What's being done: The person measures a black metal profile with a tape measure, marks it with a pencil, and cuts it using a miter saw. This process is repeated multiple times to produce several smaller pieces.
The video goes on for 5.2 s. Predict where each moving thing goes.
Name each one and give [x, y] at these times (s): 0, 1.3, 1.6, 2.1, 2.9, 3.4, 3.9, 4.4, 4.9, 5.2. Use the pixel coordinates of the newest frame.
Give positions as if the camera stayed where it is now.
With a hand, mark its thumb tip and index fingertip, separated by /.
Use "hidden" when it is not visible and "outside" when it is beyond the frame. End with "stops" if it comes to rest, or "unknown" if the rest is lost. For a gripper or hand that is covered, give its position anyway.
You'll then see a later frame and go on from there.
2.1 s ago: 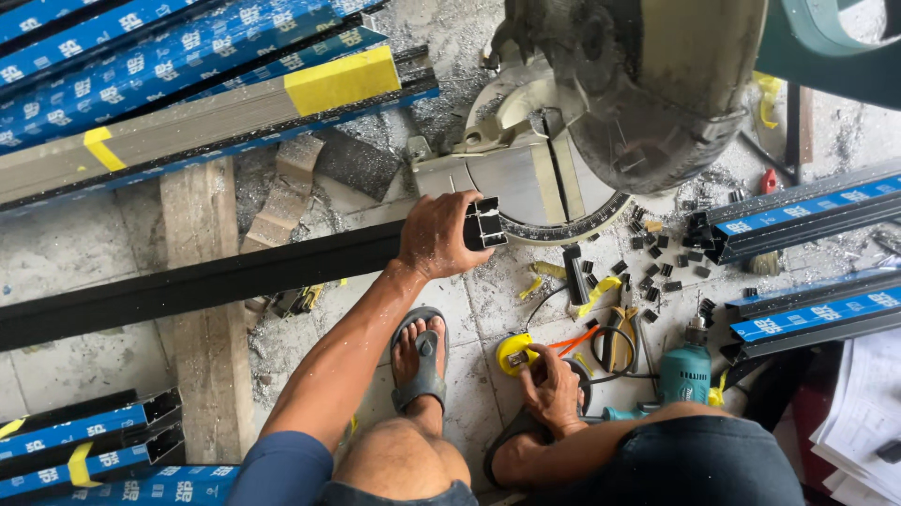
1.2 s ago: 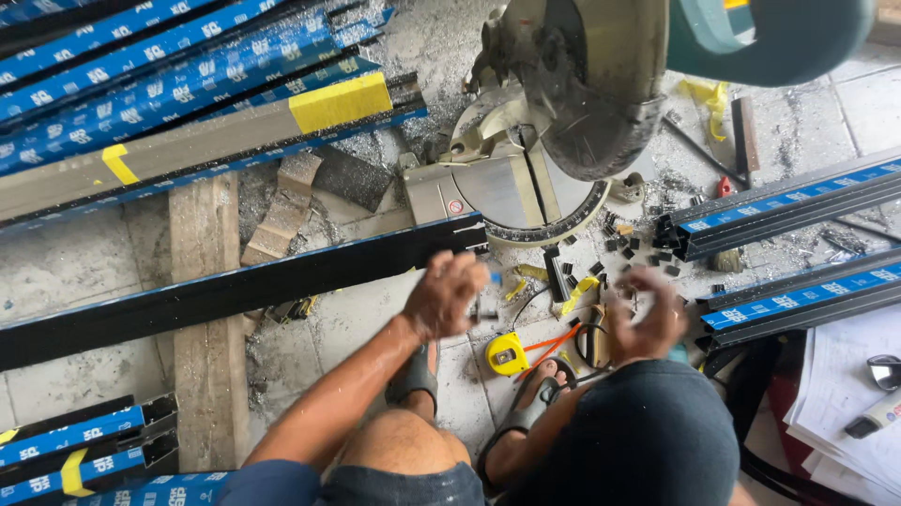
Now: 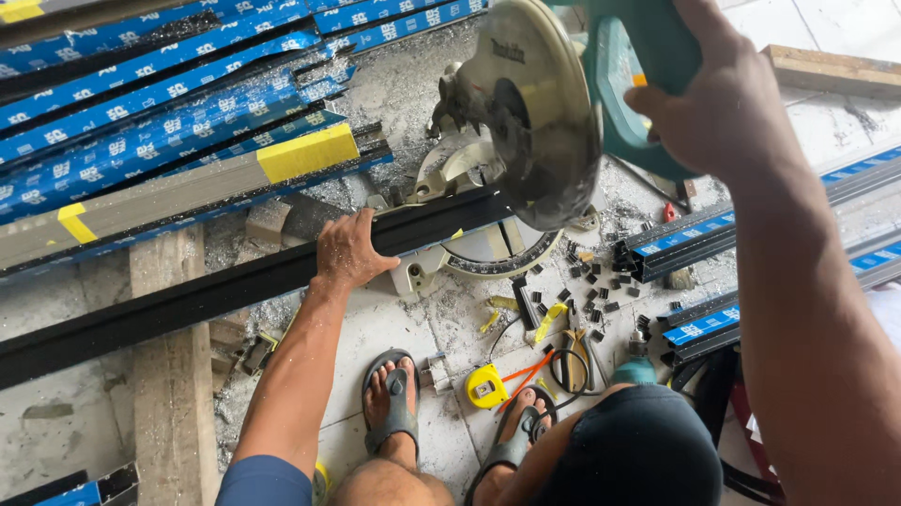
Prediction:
miter saw with teal handle: [542, 119] [536, 151] stops
right hand: [639, 95]/outside [624, 191]/[672, 101] [622, 191]/[672, 103] [623, 192]/[671, 106] [624, 192]/[671, 106] [623, 193]/[672, 108] [625, 186]/[677, 96] [623, 189]/[675, 103] [625, 193]/[672, 109] [624, 189]/[674, 101]

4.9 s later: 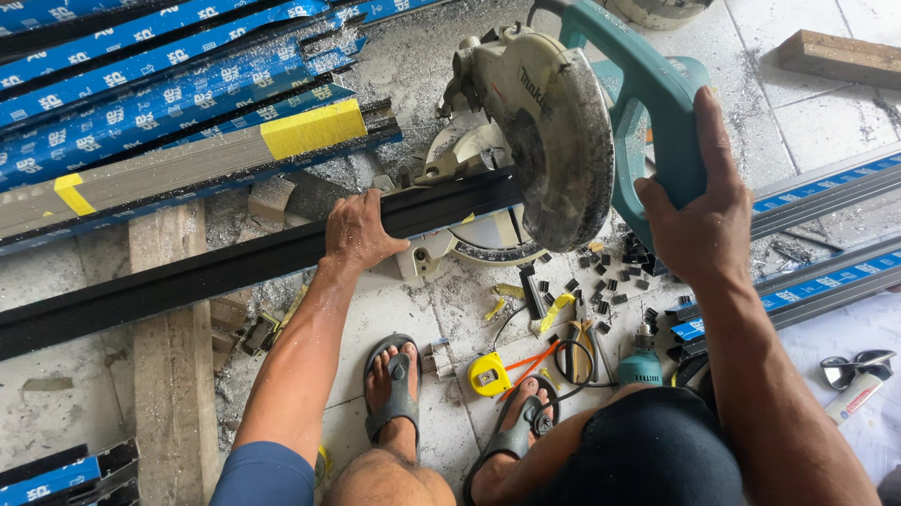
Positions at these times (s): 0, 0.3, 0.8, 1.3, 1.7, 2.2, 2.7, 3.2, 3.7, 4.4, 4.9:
long black metal profile: [260, 260] [260, 261] [259, 261] [260, 261] [259, 261] [255, 264] [257, 262] [260, 262] [240, 305] [267, 282] [274, 268]
short metal profile offcut: [441, 361] [441, 361] [441, 361] [441, 361] [441, 361] [441, 361] [441, 361] [441, 361] [441, 361] [494, 251] [459, 227]
miter saw with teal handle: [556, 141] [556, 138] [555, 138] [554, 142] [552, 142] [551, 145] [551, 145] [559, 122] [563, 142] stops
left hand: [407, 243]/[378, 199] [407, 243]/[379, 198] [407, 243]/[379, 199] [407, 243]/[380, 197] [408, 244]/[380, 199] [407, 245]/[380, 200] [408, 245]/[380, 201] [402, 248]/[372, 185] [348, 307]/[319, 264] [435, 274]/[414, 221] [476, 261]/[447, 188]
right hand: [649, 184]/[708, 95] [648, 179]/[710, 86] [647, 183]/[710, 93] [644, 190]/[707, 106] [642, 200]/[700, 116] [638, 203]/[701, 124] [638, 205]/[699, 127] [659, 128]/[739, 5] [508, 306]/[500, 300] [488, 275]/[479, 214] [471, 246]/[453, 189]

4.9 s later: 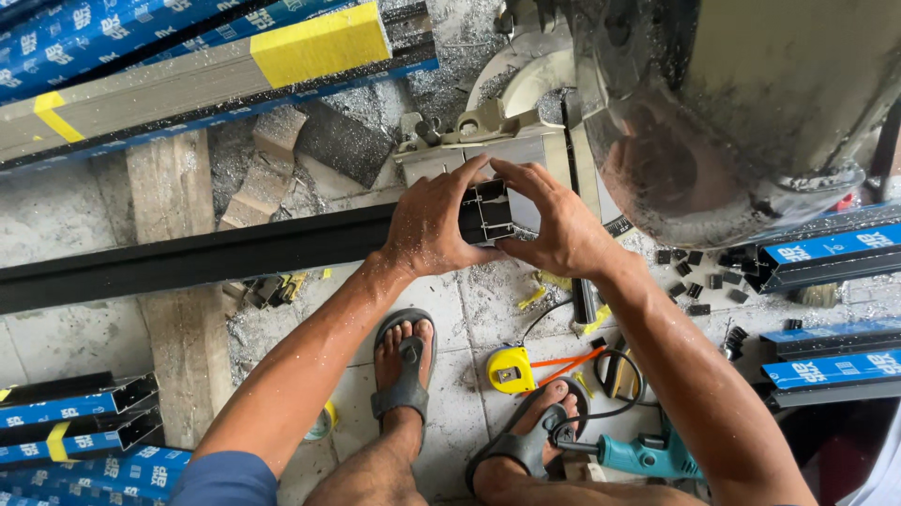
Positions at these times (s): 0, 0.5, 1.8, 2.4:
long black metal profile: [251, 250] [250, 250] [289, 256] [282, 263]
teal electric drill: [659, 454] [659, 454] [695, 429] [708, 412]
left hand: [514, 254]/[487, 154] [496, 247]/[483, 155] [505, 240]/[501, 174] [507, 240]/[504, 178]
right hand: [507, 241]/[493, 161] [506, 243]/[496, 167] [697, 456]/[695, 458] [701, 442]/[682, 446]

